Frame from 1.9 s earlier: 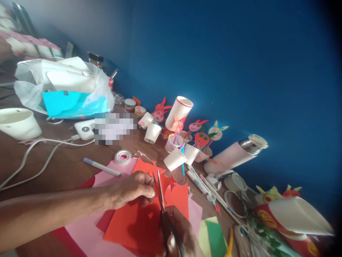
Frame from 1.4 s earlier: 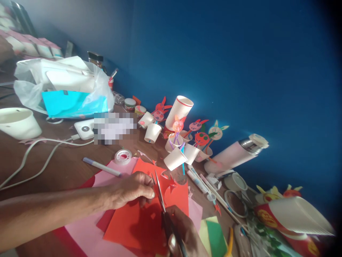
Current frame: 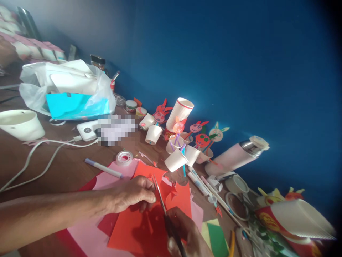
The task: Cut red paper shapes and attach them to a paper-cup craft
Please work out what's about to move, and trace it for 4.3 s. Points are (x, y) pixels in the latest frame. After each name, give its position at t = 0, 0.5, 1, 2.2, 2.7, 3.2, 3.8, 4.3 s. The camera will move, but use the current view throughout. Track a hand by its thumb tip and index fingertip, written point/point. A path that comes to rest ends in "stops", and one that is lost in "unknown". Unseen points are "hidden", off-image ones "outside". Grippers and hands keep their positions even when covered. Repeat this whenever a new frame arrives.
black-handled scissors: (166, 214) (167, 216) (177, 209) (175, 212) (175, 212) (175, 212) (176, 215) (175, 215)
small red paper piece: (165, 189) (165, 186) (162, 176) (167, 218) (174, 214) (175, 213) (167, 189) (166, 184)
left hand: (154, 199)/(153, 201) (155, 192)/(153, 194) (155, 183)/(151, 184) (149, 226)/(149, 226) (163, 219)/(163, 220) (168, 215)/(163, 218) (159, 188)/(154, 191) (157, 184)/(155, 184)
right hand: (165, 244)/(170, 232) (171, 250)/(169, 226) (190, 235)/(184, 211) (163, 225)/(158, 224) (171, 210)/(169, 212) (170, 209)/(165, 210) (185, 226)/(177, 211) (193, 233)/(177, 210)

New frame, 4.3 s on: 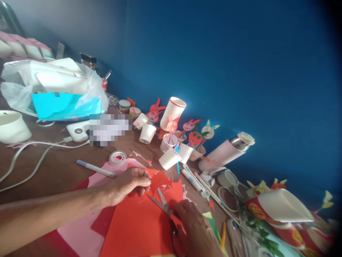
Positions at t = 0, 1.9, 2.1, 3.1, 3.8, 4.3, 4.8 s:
black-handled scissors: (169, 211) hidden (173, 209) (160, 204) (160, 205) stops
small red paper piece: (159, 181) (156, 167) (156, 168) (163, 186) (162, 187) stops
left hand: (151, 182)/(148, 182) (149, 169)/(146, 172) (150, 170)/(147, 174) (153, 188)/(151, 192) stops

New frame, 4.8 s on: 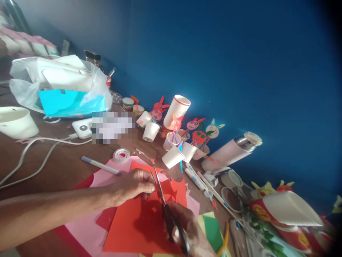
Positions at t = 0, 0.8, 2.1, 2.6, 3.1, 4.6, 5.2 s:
black-handled scissors: (164, 205) (164, 206) (168, 215) (158, 224) (160, 226) stops
small red paper piece: (165, 187) (164, 189) (161, 174) (163, 184) (175, 193) (169, 214) (171, 211)
left hand: (157, 188)/(153, 190) (155, 190)/(153, 193) (153, 173)/(150, 176) (155, 182)/(151, 183) (166, 192)/(161, 196) (166, 220)/(159, 219) (171, 210)/(166, 212)
right hand: (174, 231)/(162, 219) (171, 233)/(166, 225) (179, 248)/(170, 223) (176, 247)/(166, 221) (170, 206)/(163, 208) (171, 215)/(169, 217) (176, 203)/(175, 211)

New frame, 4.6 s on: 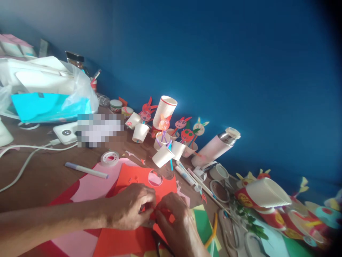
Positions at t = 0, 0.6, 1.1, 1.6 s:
left hand: (155, 217)/(149, 217) (160, 207)/(155, 210) (159, 204)/(155, 207) (156, 203)/(152, 203)
right hand: (162, 212)/(159, 215) (165, 199)/(164, 207) (162, 201)/(161, 209) (159, 201)/(158, 207)

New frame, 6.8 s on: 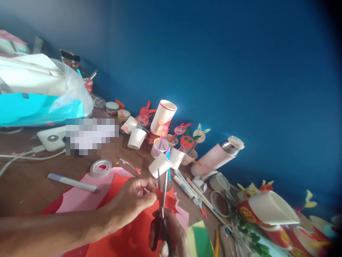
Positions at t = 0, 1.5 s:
right hand: (163, 225)/(153, 215) (163, 247)/(156, 217)

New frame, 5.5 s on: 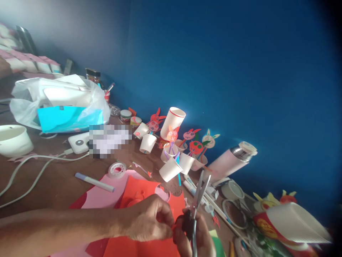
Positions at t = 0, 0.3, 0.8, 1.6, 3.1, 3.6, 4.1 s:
black-handled scissors: hidden (192, 209) (193, 211) (177, 214) (174, 216) (174, 217) (173, 219)
small red paper piece: (175, 228) (174, 225) (177, 225) (174, 200) (171, 203) (170, 205) hidden
left hand: (171, 234)/(173, 235) (174, 227)/(172, 232) (178, 226)/(172, 230) (172, 197)/(169, 198) (170, 199)/(170, 201) (170, 200)/(170, 204) unknown

